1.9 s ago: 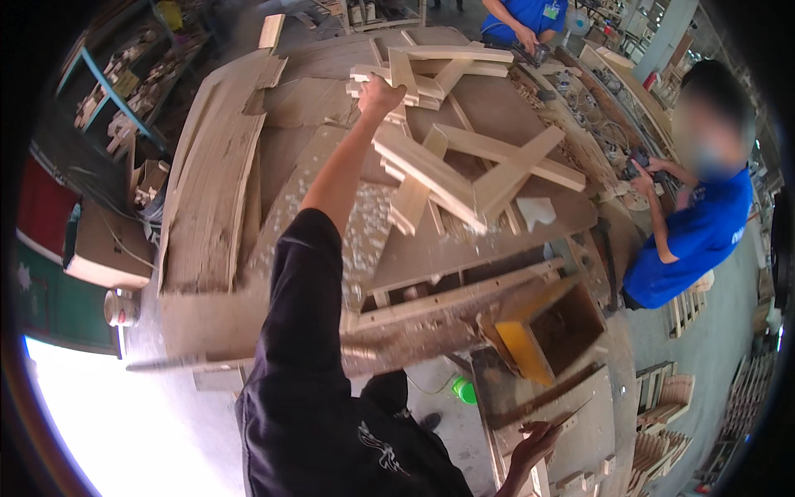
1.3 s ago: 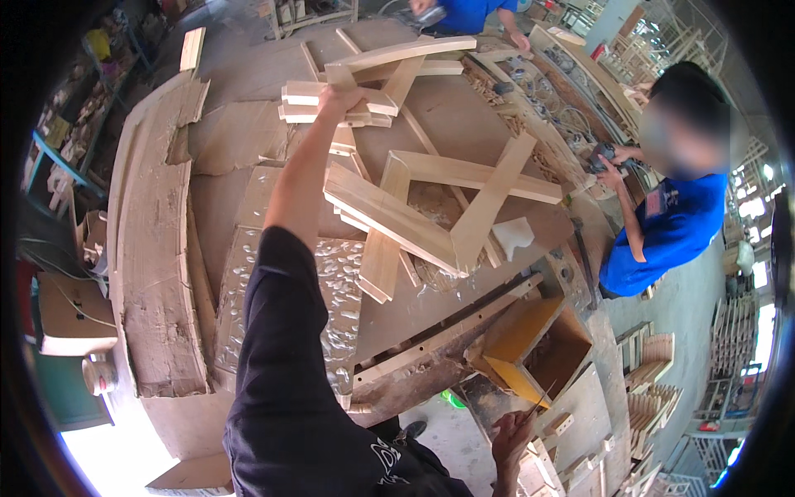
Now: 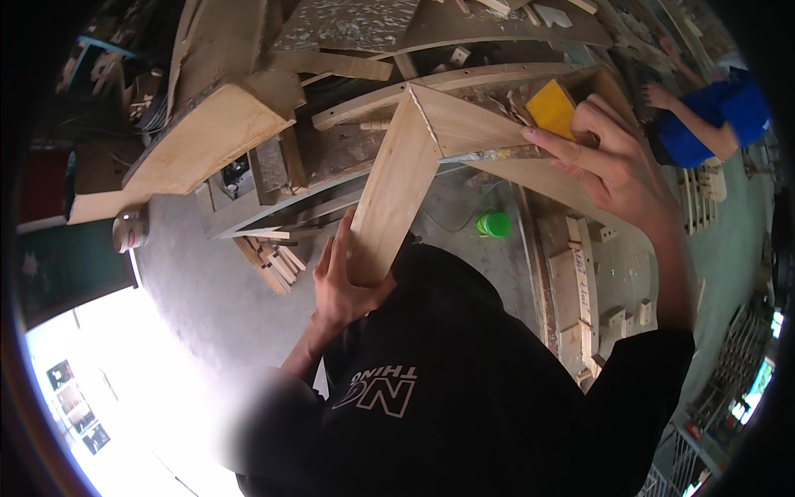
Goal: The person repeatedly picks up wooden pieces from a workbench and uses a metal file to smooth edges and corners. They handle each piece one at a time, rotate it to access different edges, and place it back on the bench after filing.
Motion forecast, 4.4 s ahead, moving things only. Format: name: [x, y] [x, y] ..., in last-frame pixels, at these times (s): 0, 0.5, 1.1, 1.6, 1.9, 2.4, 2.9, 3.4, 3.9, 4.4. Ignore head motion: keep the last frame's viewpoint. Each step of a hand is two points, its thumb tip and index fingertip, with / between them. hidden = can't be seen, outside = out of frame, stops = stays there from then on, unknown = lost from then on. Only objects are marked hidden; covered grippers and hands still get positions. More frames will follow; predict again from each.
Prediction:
metal file: [491, 154] [465, 103] [390, 21] outside [496, 82] [417, 92] [420, 74] [407, 34] [413, 59] [479, 103]
L-shaped wooden piece: [441, 122] [427, 90] [391, 94] [378, 35] [396, 10] [394, 22] [376, 20] [304, 24] [298, 27] outside
left hand: [383, 271]/[343, 208] [355, 242]/[324, 172] [328, 234]/[293, 170] [345, 175]/[331, 127] [351, 157]/[391, 152] [315, 192]/[373, 195] [304, 201]/[364, 188] [272, 199]/[323, 188] [271, 183]/[316, 174] [315, 153]/[356, 154]
right hand: [560, 159]/[528, 131] [535, 112]/[501, 81] [451, 21]/[419, 0] [664, 35]/[657, 17] [499, 134]/[490, 123] [428, 130]/[434, 111] [430, 110]/[432, 95] [421, 55]/[415, 63] [428, 67]/[426, 86] [475, 130]/[470, 153]

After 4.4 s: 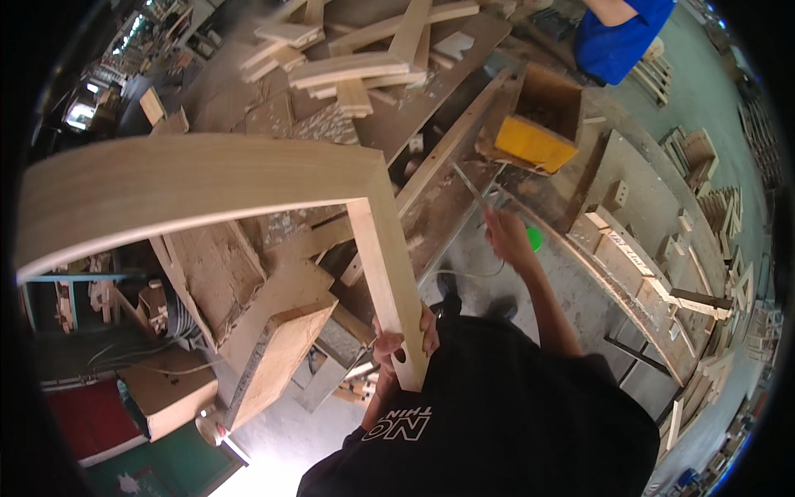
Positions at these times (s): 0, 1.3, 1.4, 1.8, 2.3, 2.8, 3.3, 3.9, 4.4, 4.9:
metal file: [470, 185] [769, 304] [768, 315] [744, 316] [734, 354] [727, 352] [733, 351] [714, 384] [638, 437] [616, 483]
L-shaped wooden piece: [335, 171] [687, 325] [686, 323] [682, 293] [660, 298] [676, 295] [678, 296] [675, 300] [653, 325] [658, 402]
left hand: [394, 338]/[420, 312] [717, 295]/[730, 307] [717, 298]/[727, 317] [629, 299]/[650, 283] [619, 268]/[635, 268] [582, 236]/[572, 208] [582, 240]/[596, 219] [608, 275]/[625, 262] [610, 299]/[625, 280] [641, 376]/[655, 362]
right hand: [483, 213]/[490, 231] [731, 314]/[744, 303] [732, 318]/[742, 313] [716, 332]/[728, 317] [715, 336]/[722, 342] [709, 309]/[718, 330] [712, 308]/[718, 332] [700, 354]/[702, 366] [633, 416]/[624, 427] [613, 470]/[604, 477]

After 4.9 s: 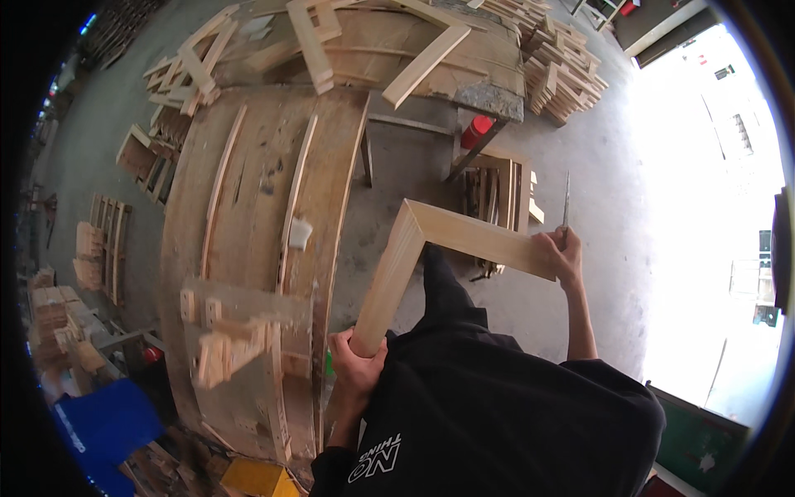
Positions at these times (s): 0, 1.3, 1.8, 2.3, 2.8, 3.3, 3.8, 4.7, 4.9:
metal file: [566, 201] outside outside outside outside outside outside [290, 56] [301, 53]
L-shaped wooden piece: [407, 230] outside outside outside outside outside outside [289, 49] [291, 50]
left hand: [383, 339]/[354, 330] [451, 51]/[413, 65] [463, 35]/[401, 35] outside outside outside [308, 23]/[284, 24] [366, 47]/[347, 63] [372, 50]/[353, 64]
right hand: [543, 233]/[556, 241] [399, 15]/outside [417, 15]/outside [607, 5]/outside [608, 25]/outside outside outside [318, 74]/[319, 53] [323, 70]/[323, 51]

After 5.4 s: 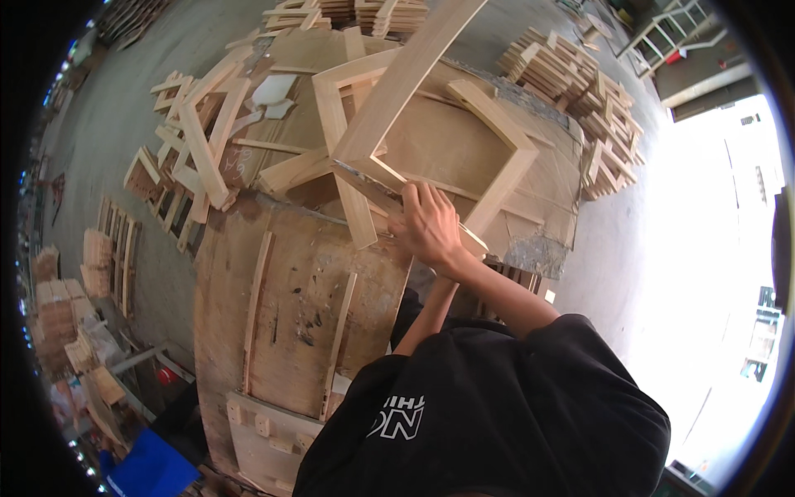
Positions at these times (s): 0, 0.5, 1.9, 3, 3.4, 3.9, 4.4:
metal file: [369, 180] [431, 195] [403, 412] outside outside stops
L-shaped wooden piece: [360, 143] [430, 177] hidden hidden hidden hidden hidden
left hand: [456, 221]/[428, 216] [498, 238]/[475, 224] [422, 450]/[424, 447] outside outside outside outside
right hand: [397, 221]/[408, 194] [441, 237]/[457, 223] [414, 410]/[420, 404] outside outside outside outside

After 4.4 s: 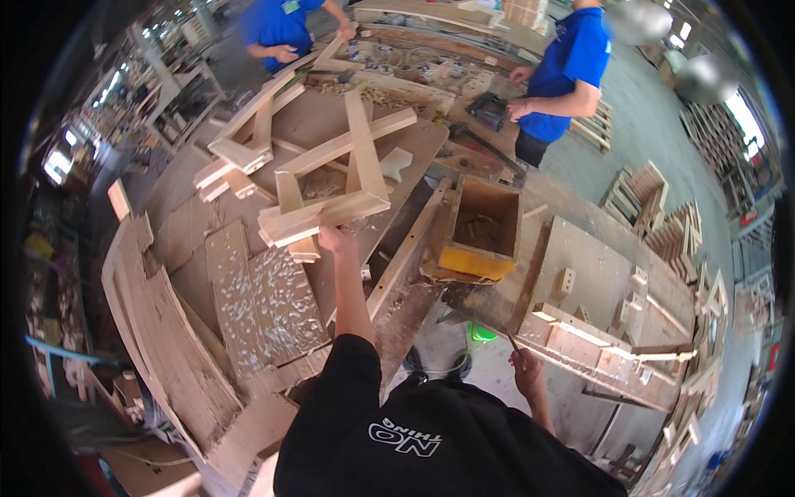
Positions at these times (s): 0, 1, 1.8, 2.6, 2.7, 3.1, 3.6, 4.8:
metal file: [512, 342] [433, 279] [248, 375] [257, 366] [261, 365] [265, 354] [281, 304] [335, 294]
L-shaped wooden piece: [358, 204] [300, 297] [234, 388] [240, 382] [239, 382] [233, 369] [193, 344] hidden
left hand: [317, 209]/[323, 205] [245, 324]/[227, 289] [256, 442]/[200, 441] [263, 442]/[206, 446] [260, 440]/[204, 446] [244, 426]/[192, 427] [171, 429]/[140, 388] unknown
right hand: [515, 354]/[515, 358] [458, 310]/[451, 299] [313, 411]/[279, 378] [323, 407]/[288, 372] [323, 406]/[288, 369] [316, 394]/[290, 356] [323, 338]/[307, 316] [353, 293]/[361, 298]

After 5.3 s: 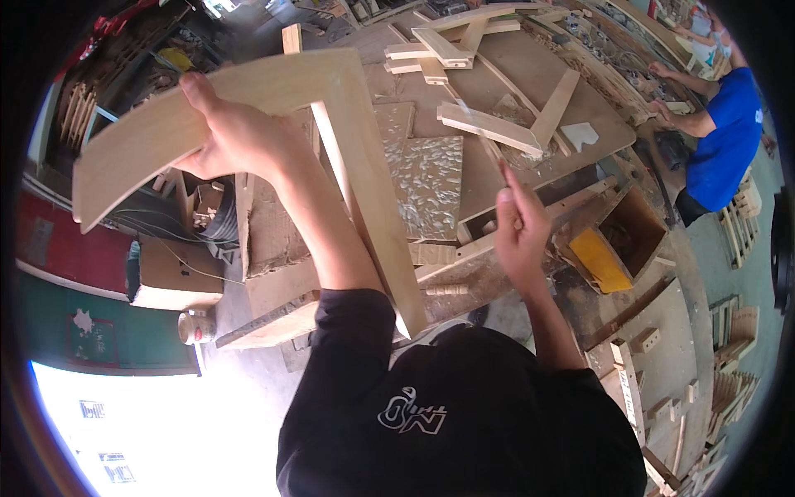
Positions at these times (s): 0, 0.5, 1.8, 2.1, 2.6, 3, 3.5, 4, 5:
metal file: [482, 134] [367, 149] [441, 157] [469, 197] [490, 205] [590, 332] hidden outside outside
L-shaped wooden piece: [317, 77] [329, 109] [338, 124] [350, 123] [385, 114] [528, 117] [634, 432] [641, 468] [648, 462]
left hand: [189, 80]/[157, 120] [192, 123]/[178, 149] [234, 122]/[213, 143] [249, 116]/[224, 140] [280, 84]/[260, 102] [578, 116]/[530, 79] [634, 458]/[649, 445] [629, 480]/[644, 472] [610, 395]/[633, 364]
right hand: [495, 196]/[494, 171] [420, 191]/[406, 160] [463, 176]/[461, 179] [479, 197]/[484, 213] [502, 206]/[509, 222] [627, 224]/[613, 241] [665, 469]/[668, 493] [652, 490]/outside [661, 481]/outside

